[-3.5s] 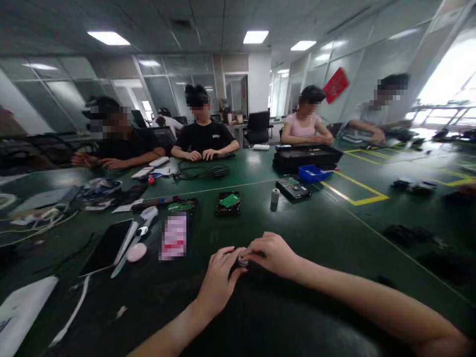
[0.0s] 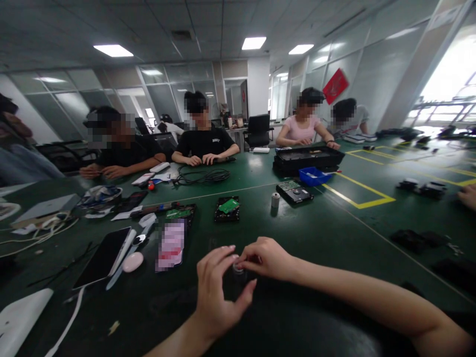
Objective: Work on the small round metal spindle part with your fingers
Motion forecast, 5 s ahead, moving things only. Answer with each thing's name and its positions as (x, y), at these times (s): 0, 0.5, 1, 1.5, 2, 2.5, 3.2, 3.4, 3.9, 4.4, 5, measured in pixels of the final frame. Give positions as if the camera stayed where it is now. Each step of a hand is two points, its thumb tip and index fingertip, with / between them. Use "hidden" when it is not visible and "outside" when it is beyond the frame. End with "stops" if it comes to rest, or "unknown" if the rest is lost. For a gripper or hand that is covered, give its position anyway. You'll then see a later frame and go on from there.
small round metal spindle cylinder: (239, 271) (240, 269) (233, 258) (231, 256) (234, 253) (235, 250) (235, 249) (237, 255) (236, 255) (235, 253) (239, 252)
tiny metal ring fitting: hidden hidden hidden hidden (243, 239) (234, 243) (234, 241) (238, 242) (246, 244) (253, 246) (246, 239)
left hand: (246, 276)/(237, 255) (245, 279)/(243, 264) (237, 269)/(238, 252) (234, 269)/(234, 244) (237, 265)/(237, 242) (237, 266)/(240, 241) (237, 262)/(240, 242) (236, 264)/(239, 243) (235, 265)/(239, 243) (236, 262)/(233, 242) (233, 257)/(230, 256)
right hand: (239, 268)/(238, 266) (240, 265)/(238, 265) (245, 247)/(245, 248) (248, 249)/(248, 248) (243, 242)/(242, 239) (236, 243)/(234, 243) (238, 239)/(237, 241) (243, 235)/(243, 235) (250, 244)/(249, 246) (254, 252)/(250, 246) (246, 242)/(242, 239)

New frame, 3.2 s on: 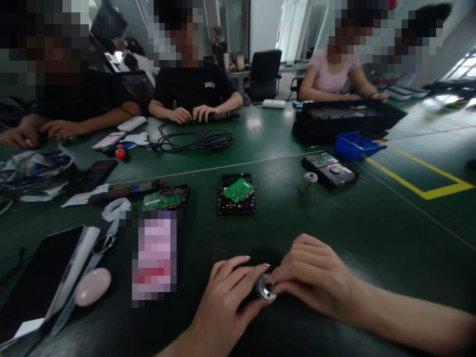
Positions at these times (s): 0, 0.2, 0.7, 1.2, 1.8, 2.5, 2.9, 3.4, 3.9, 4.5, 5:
small round metal spindle cylinder: (266, 288) (262, 284) (260, 283) (260, 282) (265, 280) (269, 281) (270, 281) stops
tiny metal ring fitting: (269, 287) (272, 282) (280, 273) (286, 266) (288, 278) (271, 282) (272, 282) hidden hidden hidden hidden
left hand: (262, 295)/(269, 267) (260, 296)/(266, 266) (258, 295)/(264, 265) (260, 294)/(256, 263) (256, 287)/(252, 289) (257, 298)/(263, 294) (266, 310)/(281, 301) (268, 321)/(285, 295) (268, 319)/(284, 294) (272, 324)/(289, 292) (270, 321)/(288, 290)
right hand: (276, 284)/(271, 282) (280, 265)/(278, 262) (287, 271)/(281, 269) (289, 276)/(280, 264) (291, 285)/(281, 277) (278, 283)/(268, 279) (278, 280)/(269, 280) (300, 270)/(293, 270) (300, 276)/(297, 272) (287, 282)/(276, 280) (285, 287)/(273, 279)

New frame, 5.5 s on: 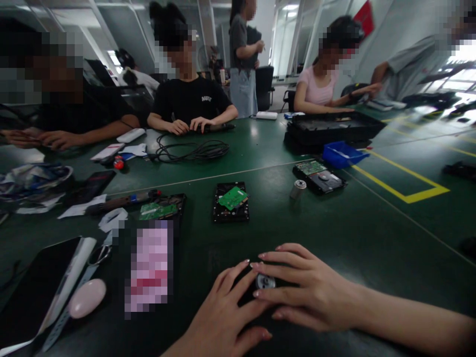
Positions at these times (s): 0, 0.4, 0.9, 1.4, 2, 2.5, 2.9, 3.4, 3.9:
tiny metal ring fitting: (264, 282) (265, 282) (266, 281) (268, 281) (278, 260) (284, 259) (276, 263) (265, 276) (265, 276)
left hand: (264, 335)/(276, 298) (262, 332)/(277, 296) (261, 329)/(278, 294) (260, 327)/(277, 294) stops
right hand: (279, 315)/(257, 297) (281, 315)/(255, 293) (272, 289)/(272, 293) (274, 282)/(282, 273) (281, 264)/(290, 254) (287, 262)/(298, 255) (280, 265)/(308, 263) (270, 277)/(298, 283) (269, 276)/(298, 284)

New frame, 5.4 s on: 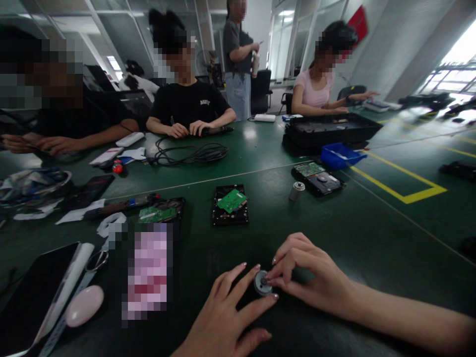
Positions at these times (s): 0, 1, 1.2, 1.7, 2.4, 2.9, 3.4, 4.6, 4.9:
tiny metal ring fitting: (265, 280) (264, 280) (264, 280) (264, 280) (263, 280) (274, 273) (281, 268) (264, 283) (263, 282)
right hand: (274, 279)/(287, 283) (280, 280)/(291, 278) (282, 280)/(290, 283) (280, 288)/(274, 286) (271, 279)/(265, 277) (282, 271)/(276, 265) (284, 277)/(277, 266) (265, 289)/(259, 275) (268, 291)/(258, 274)

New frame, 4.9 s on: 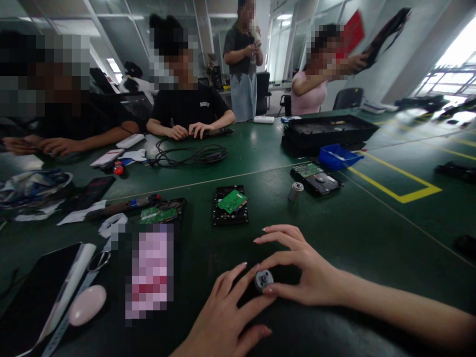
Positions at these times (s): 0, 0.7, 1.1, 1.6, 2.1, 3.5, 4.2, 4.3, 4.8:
right hand: (268, 288)/(259, 272) (270, 288)/(263, 267) (268, 281)/(264, 278) (269, 275)/(265, 275) (268, 276)/(261, 276) (278, 264)/(277, 265) (268, 273)/(262, 273) stops

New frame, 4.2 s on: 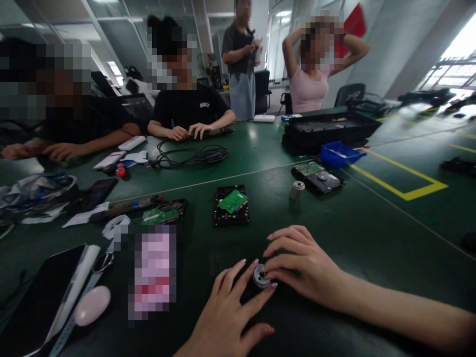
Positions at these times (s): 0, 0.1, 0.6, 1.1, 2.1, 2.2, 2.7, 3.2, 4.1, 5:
tiny metal ring fitting: (265, 275) (265, 275) hidden hidden (266, 271) (268, 260) hidden hidden (266, 277) (264, 277)
left hand: (269, 326)/(276, 285) (269, 326)/(276, 286) (266, 322)/(274, 288) (265, 322)/(274, 289) (262, 320)/(276, 292) stops
right hand: (269, 273)/(264, 272) (268, 274)/(263, 274) (268, 275)/(263, 274) (265, 274)/(261, 271) (268, 270)/(263, 267) (271, 259)/(265, 257) (281, 263)/(277, 258) (277, 260)/(274, 255) (268, 275)/(262, 275) (266, 280)/(268, 278)

